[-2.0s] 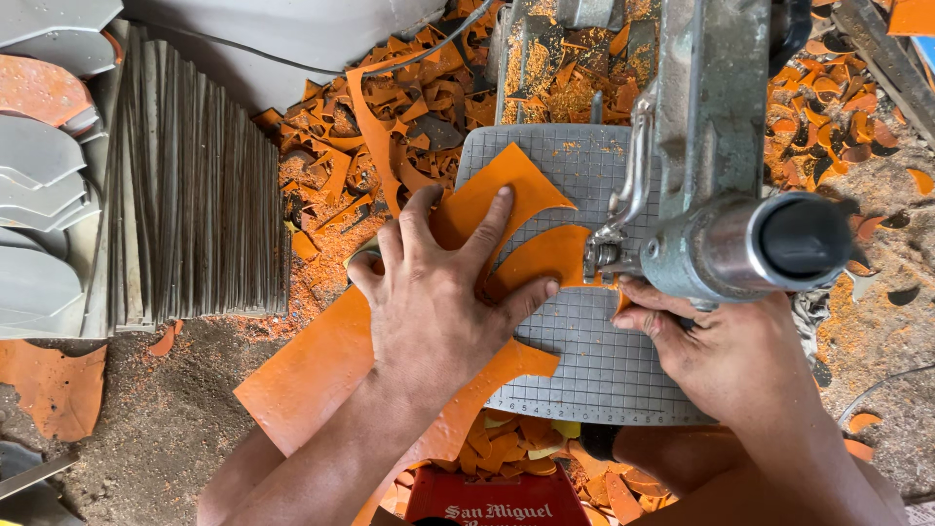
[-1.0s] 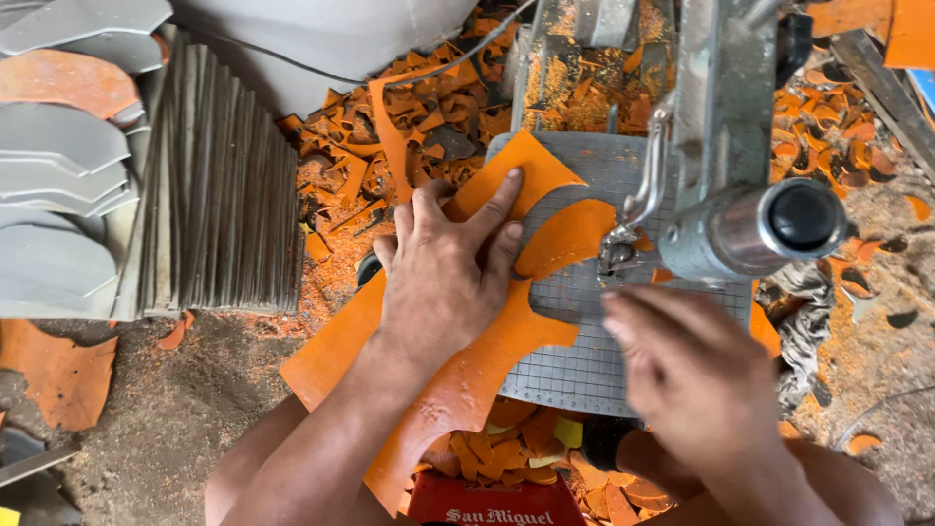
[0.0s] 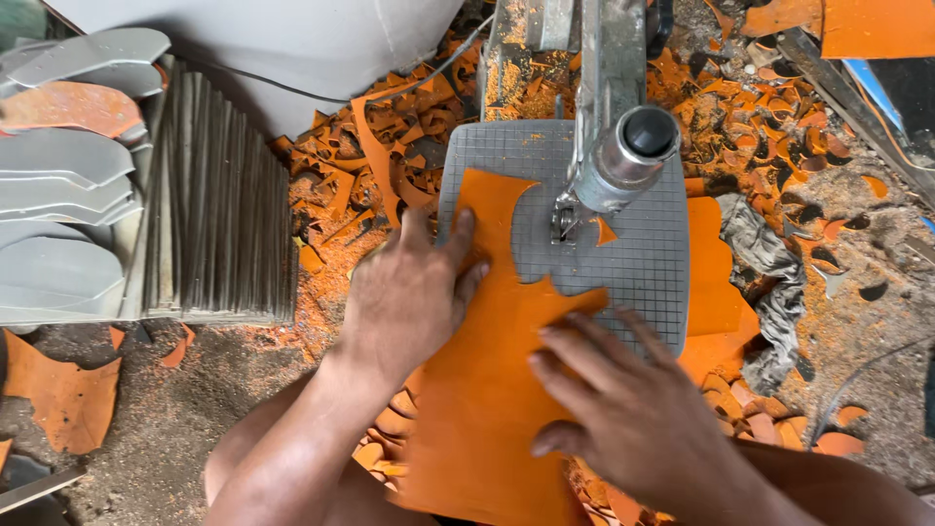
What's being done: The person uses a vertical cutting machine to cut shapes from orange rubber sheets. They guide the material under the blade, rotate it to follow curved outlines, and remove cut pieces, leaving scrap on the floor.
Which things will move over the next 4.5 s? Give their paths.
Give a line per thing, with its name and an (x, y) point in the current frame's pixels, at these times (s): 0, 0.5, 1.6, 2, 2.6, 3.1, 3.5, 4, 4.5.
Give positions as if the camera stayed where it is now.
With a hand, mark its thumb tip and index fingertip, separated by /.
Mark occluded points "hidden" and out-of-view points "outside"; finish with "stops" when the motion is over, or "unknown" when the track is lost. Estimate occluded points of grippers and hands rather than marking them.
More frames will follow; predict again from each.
large orange rubber sheet: (489, 373) (738, 238) (606, 102) (602, 110) (606, 99) (721, 99) (743, 117) (756, 152) (763, 160)
left hand: (472, 272)/(459, 221) (525, 347)/(532, 309) (520, 327)/(530, 262) (527, 325)/(533, 263) (546, 310)/(538, 257) (538, 287)/(537, 236) (546, 269)/(543, 219) (547, 249)/(556, 202) (550, 221)/(568, 173)
right hand: (533, 448)/(547, 358) (635, 310)/(694, 214) (614, 165)/(598, 119) (639, 120)/(601, 99) (592, 153)/(573, 113) (627, 166)/(636, 111) (629, 197)/(660, 136) (628, 209)/(682, 136) (621, 207)/(665, 145)

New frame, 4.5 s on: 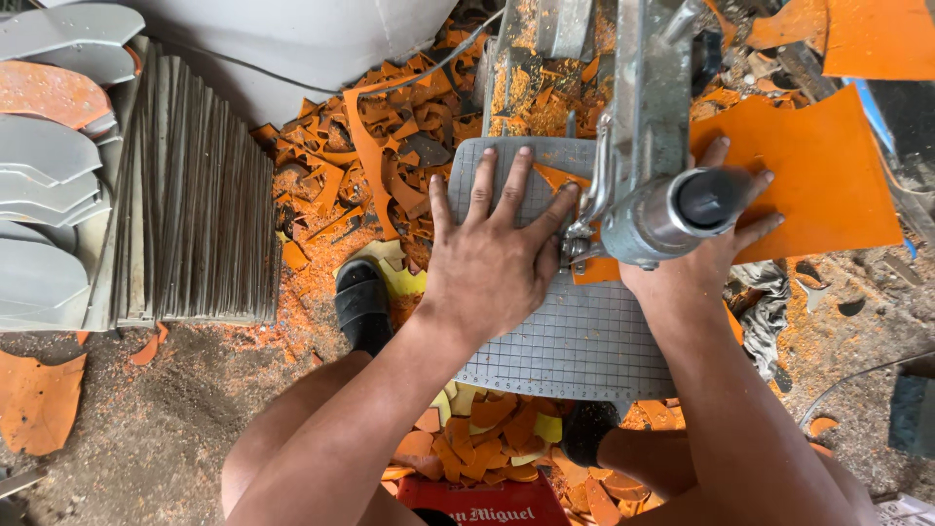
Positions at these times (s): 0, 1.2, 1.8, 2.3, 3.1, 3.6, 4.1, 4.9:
large orange rubber sheet: (767, 187) (676, 424) (676, 411) (665, 402) (668, 392) (658, 388) (648, 387) (636, 386)
left hand: (549, 242)/(570, 192) (577, 383)/(555, 329) (586, 392)/(552, 318) (578, 381)/(552, 316) (560, 349)/(554, 282) (551, 316)/(540, 240) (539, 285)/(547, 214) (537, 262)/(553, 180)
right hand: (619, 225)/(667, 164) (669, 438)/(688, 358) (671, 424)/(689, 340) (660, 421)/(692, 329) (658, 391)/(691, 311) (647, 380)/(687, 309) (646, 355)/(680, 300) (621, 376)/(682, 295)

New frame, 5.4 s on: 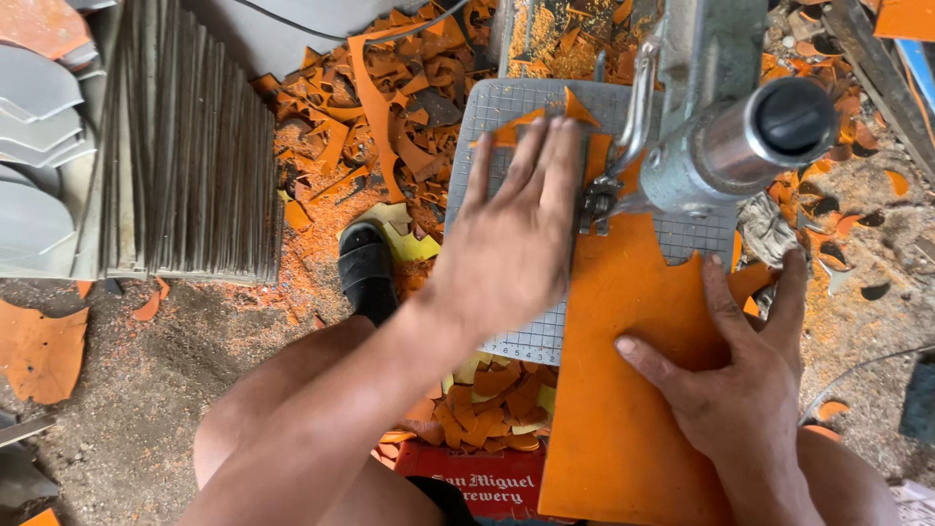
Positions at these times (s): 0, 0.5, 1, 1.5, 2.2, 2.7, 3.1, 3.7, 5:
large orange rubber sheet: (636, 351) (604, 344) (567, 342) (549, 325) (502, 287) (467, 216) (467, 183) (470, 163) (481, 351)
left hand: (539, 218)/(562, 109) (614, 474)/(613, 433) (551, 462)/(550, 399) (495, 425)/(520, 361) (421, 309)/(460, 230) (544, 243)/(506, 155) (537, 216)/(523, 131) (541, 192)/(526, 110) (439, 326)/(419, 262)
right hand: (625, 352)/(707, 268) (651, 323)/(711, 268) (614, 358)/(624, 305) (665, 272)/(661, 227) (643, 270)/(655, 238) (624, 289)/(640, 245) (617, 273)/(637, 241) (619, 250)/(633, 229) (589, 383)/(588, 342)

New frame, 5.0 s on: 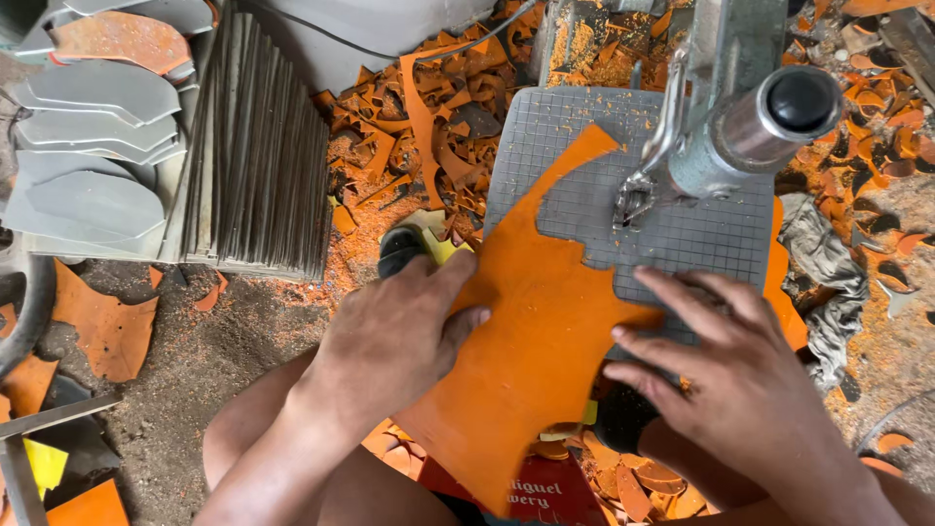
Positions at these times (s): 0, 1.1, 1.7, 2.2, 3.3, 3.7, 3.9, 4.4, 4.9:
large orange rubber sheet: (519, 343) (647, 354) (735, 260) (747, 206) (793, 238) (771, 285) (758, 300) (752, 292) (632, 343)
left hand: (480, 317)/(463, 258) (593, 414)/(535, 316) (588, 322)/(592, 251) (591, 318)/(603, 255) (587, 269)/(600, 205) (592, 256)/(612, 192) (593, 242)/(617, 183) (574, 231)/(561, 144) (612, 319)/(569, 225)
right hand: (624, 379)/(624, 340) (673, 341)/(651, 288) (642, 317)/(682, 224) (673, 307)/(697, 216) (631, 284)/(690, 225) (619, 282)/(713, 234) (616, 271)/(727, 219) (652, 298)/(711, 221) (658, 373)/(673, 291)

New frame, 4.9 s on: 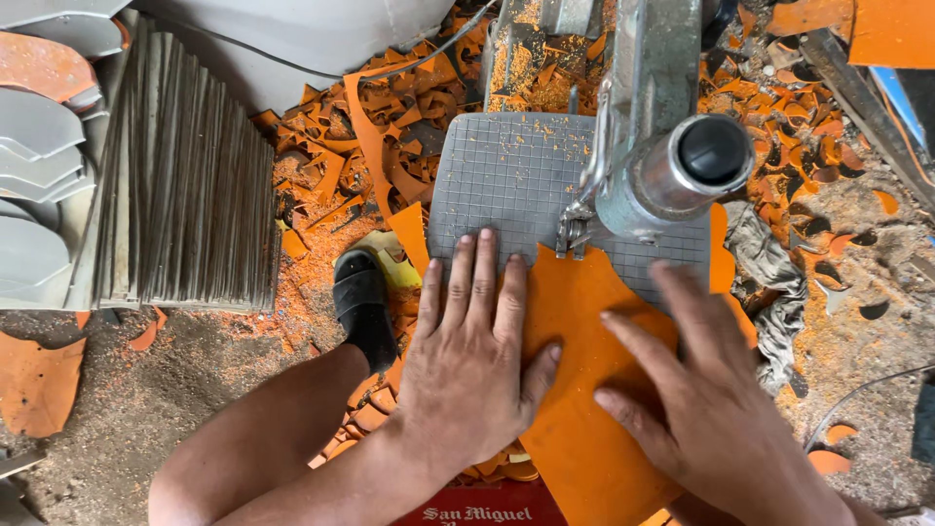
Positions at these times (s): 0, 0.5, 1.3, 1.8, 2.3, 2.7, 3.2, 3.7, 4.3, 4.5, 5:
large orange rubber sheet: (577, 373) (563, 377) (558, 374) (560, 363) (550, 354) (539, 331) (537, 306) (531, 292) (550, 275) (546, 269) (544, 253)
left hand: (557, 348)/(509, 253) (553, 360)/(502, 252) (560, 335)/(502, 233) (552, 291)/(500, 197) (546, 248)/(510, 161) (546, 208)/(520, 127) (546, 181)/(526, 103) (545, 154)/(529, 78) (577, 342)/(538, 275) (566, 337)/(536, 270) (543, 314)/(516, 231)
right hand: (605, 402)/(615, 315) (588, 397)/(594, 318) (596, 379)/(593, 312) (602, 355)/(605, 292) (602, 342)/(613, 275) (590, 328)/(608, 262) (578, 308)/(605, 241) (577, 298)/(602, 232) (612, 295)/(611, 236) (612, 295)/(611, 236) (619, 298)/(614, 246)

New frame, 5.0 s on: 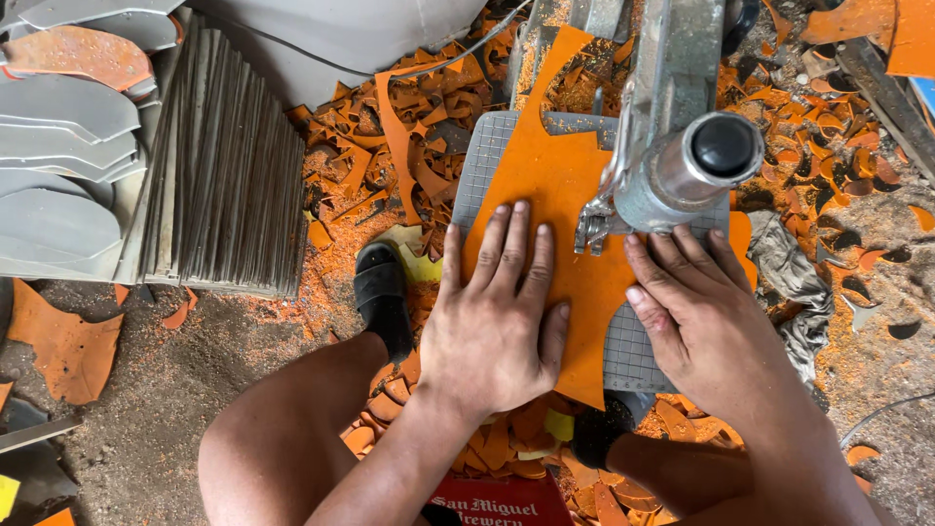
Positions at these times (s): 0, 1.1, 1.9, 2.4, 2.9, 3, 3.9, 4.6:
large orange rubber sheet: (562, 248) (567, 217) (564, 206) (574, 196) (595, 187) (596, 187) (610, 173) (609, 162)
left hand: (560, 307)/(536, 226) (546, 244)/(556, 173) (521, 182)/(555, 136) (532, 111)/(553, 50) (567, 191)/(557, 111) (571, 190)/(563, 114) (554, 158)/(568, 91) (543, 148)/(575, 79)
right hand: (635, 296)/(632, 245) (661, 302)/(643, 252) (682, 272)/(684, 246) (661, 303)/(667, 271) (630, 314)/(638, 278) (627, 313)/(638, 278) (628, 292)/(647, 263) (624, 278)/(643, 246)

